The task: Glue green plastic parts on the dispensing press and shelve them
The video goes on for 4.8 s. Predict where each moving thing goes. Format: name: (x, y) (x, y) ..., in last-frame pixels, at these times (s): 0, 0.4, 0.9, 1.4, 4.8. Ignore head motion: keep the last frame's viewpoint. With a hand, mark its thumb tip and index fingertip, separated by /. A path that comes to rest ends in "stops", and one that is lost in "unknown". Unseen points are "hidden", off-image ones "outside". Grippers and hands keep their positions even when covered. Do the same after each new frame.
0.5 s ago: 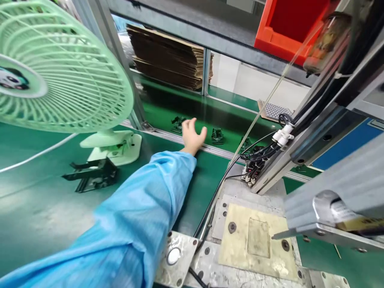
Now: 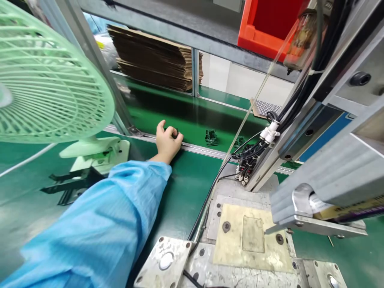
green plastic part: (173, 134) (183, 181) (239, 265) (263, 232) (259, 230)
left hand: (180, 134)/(178, 135) (187, 186)/(185, 185) (248, 253)/(231, 219) (271, 249)/(258, 214) (191, 236)/(184, 219)

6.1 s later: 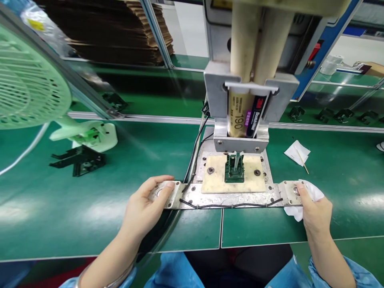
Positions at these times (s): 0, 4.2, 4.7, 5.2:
green plastic part: (115, 102) (119, 99) (146, 115) (162, 155)
left hand: (173, 183)/(172, 183) (130, 99)/(115, 95) (154, 113)/(149, 115) (165, 158)/(165, 159)

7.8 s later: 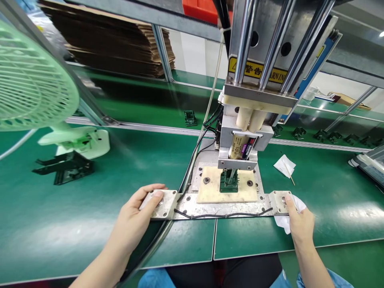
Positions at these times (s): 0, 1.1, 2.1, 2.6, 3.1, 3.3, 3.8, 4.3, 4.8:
green plastic part: (229, 181) (229, 181) (229, 181) (229, 181) (229, 181) (229, 181) (225, 195) outside outside
white wiping cloth: (291, 212) (290, 211) (292, 212) (292, 212) (292, 212) (293, 212) (293, 212) (267, 267) (266, 278)
right hand: (285, 196)/(285, 202) (287, 195)/(284, 200) (285, 196)/(284, 201) (286, 197)/(286, 202) (286, 197)/(286, 202) (287, 197)/(287, 203) (286, 197)/(286, 202) outside/(257, 285) outside/(254, 283)

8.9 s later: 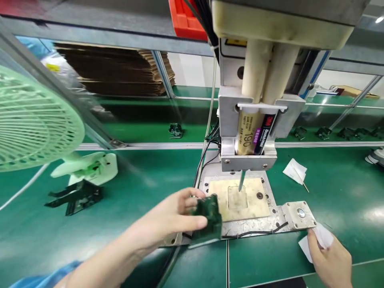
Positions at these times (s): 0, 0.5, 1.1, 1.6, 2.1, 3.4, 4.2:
green plastic part: (205, 218) (238, 193) stops
white wiping cloth: (316, 239) (316, 239) (307, 223) (309, 220) stops
left hand: (203, 220)/(203, 198) (246, 202)/(240, 182) (175, 210)/(178, 200) (179, 211)/(180, 207) stops
right hand: (310, 230)/(311, 232) (310, 229)/(308, 230) (299, 204)/(299, 208) (299, 203)/(303, 207) stops

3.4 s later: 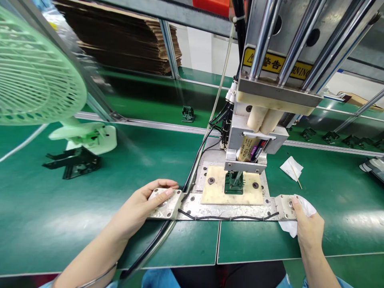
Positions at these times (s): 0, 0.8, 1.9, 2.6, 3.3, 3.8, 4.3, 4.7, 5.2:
green plastic part: (234, 182) (234, 182) (234, 182) (235, 186) outside outside outside (218, 257) (237, 263)
white wiping cloth: (298, 214) (298, 214) (299, 215) (299, 213) (281, 251) outside outside (286, 277) outside
left hand: (177, 188)/(175, 187) (177, 188)/(175, 186) (184, 187)/(178, 186) (240, 189)/(232, 172) (216, 245)/outside (230, 277)/outside (235, 265)/outside outside/(214, 228) outside/(232, 243)

